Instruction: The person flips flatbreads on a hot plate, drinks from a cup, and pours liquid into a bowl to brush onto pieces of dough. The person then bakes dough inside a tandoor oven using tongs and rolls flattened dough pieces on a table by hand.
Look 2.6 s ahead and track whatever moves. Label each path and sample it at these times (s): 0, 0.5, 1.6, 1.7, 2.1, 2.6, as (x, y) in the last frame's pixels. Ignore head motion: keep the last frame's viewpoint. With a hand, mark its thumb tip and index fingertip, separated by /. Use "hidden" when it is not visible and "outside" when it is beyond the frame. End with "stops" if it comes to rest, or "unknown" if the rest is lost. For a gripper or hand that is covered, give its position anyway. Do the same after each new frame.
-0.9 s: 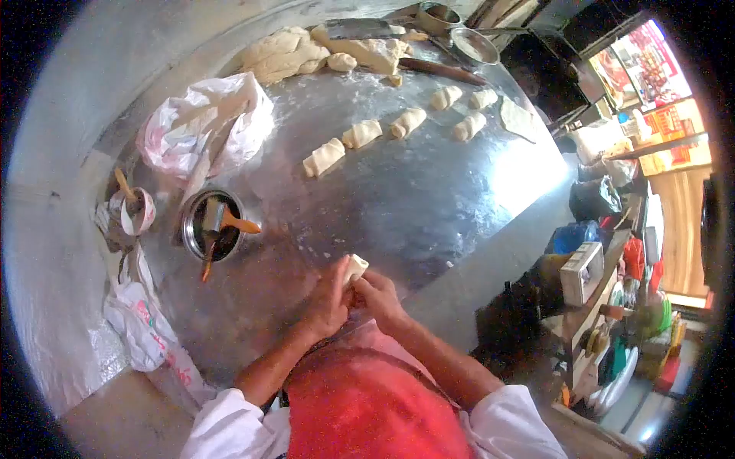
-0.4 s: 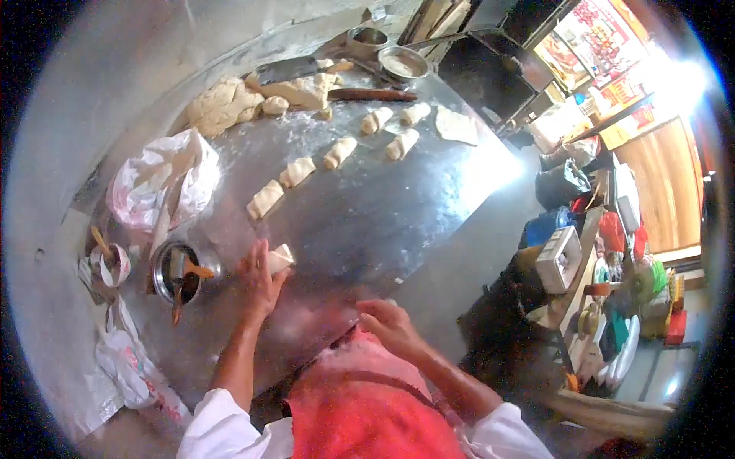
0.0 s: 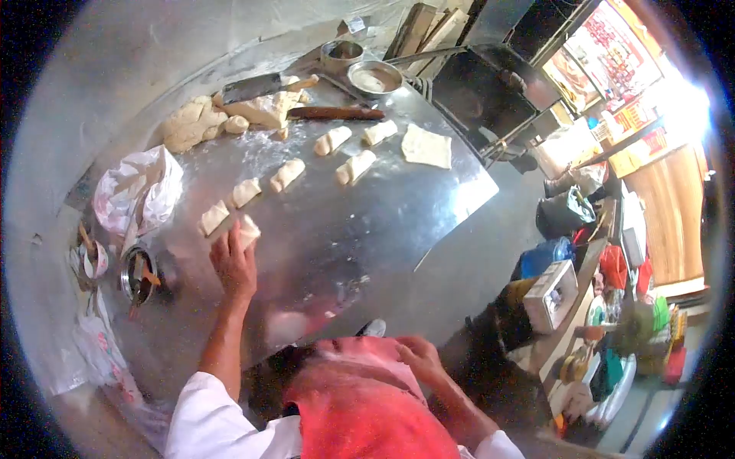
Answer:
small folded dough roll: (246, 232) (251, 261) stops
long folded dough roll: (355, 166) (355, 166) (318, 131) (315, 137) stops
folded dough roll: (379, 132) (379, 132) (379, 132) (379, 132) (373, 137) (336, 174)
plump folded dough roll: (332, 140) (332, 140) (296, 130) (294, 136) stops
left hand: (256, 250)/(239, 227) (359, 191)/(352, 162) (334, 130)/(322, 111) (359, 134)/(347, 112) (382, 144)/(369, 134) (389, 142)/(381, 138)
right hand: (398, 345)/(398, 340) (441, 292)/(437, 290) (477, 183)/(471, 183) (473, 176)/(468, 175) (453, 147)/(453, 149) (437, 139)/(438, 136)

